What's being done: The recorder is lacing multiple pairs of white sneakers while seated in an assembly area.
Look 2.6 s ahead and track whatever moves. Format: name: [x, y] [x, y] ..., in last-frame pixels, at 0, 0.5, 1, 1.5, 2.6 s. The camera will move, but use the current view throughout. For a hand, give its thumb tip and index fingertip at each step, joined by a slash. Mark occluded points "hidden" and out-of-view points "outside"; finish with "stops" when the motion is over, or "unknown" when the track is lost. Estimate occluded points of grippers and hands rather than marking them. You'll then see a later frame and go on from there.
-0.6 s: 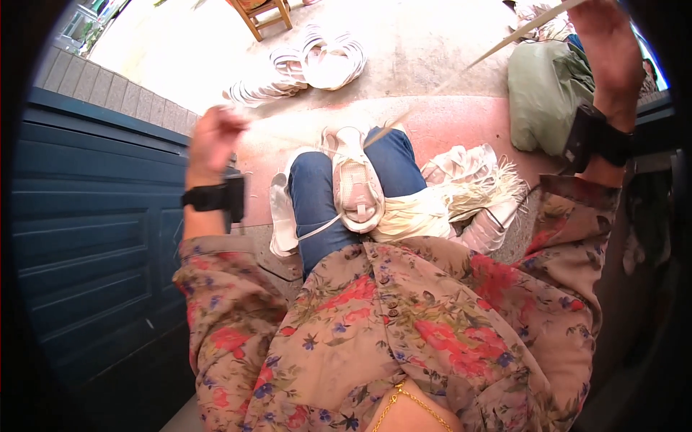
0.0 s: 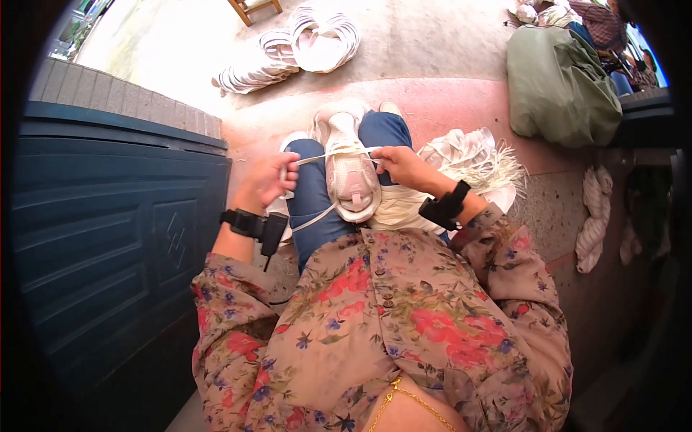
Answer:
left hand: [290, 153]/[292, 158] [317, 163]/[318, 165] [322, 158]/[321, 157] [336, 168]/[326, 165] [340, 162]/[341, 157]

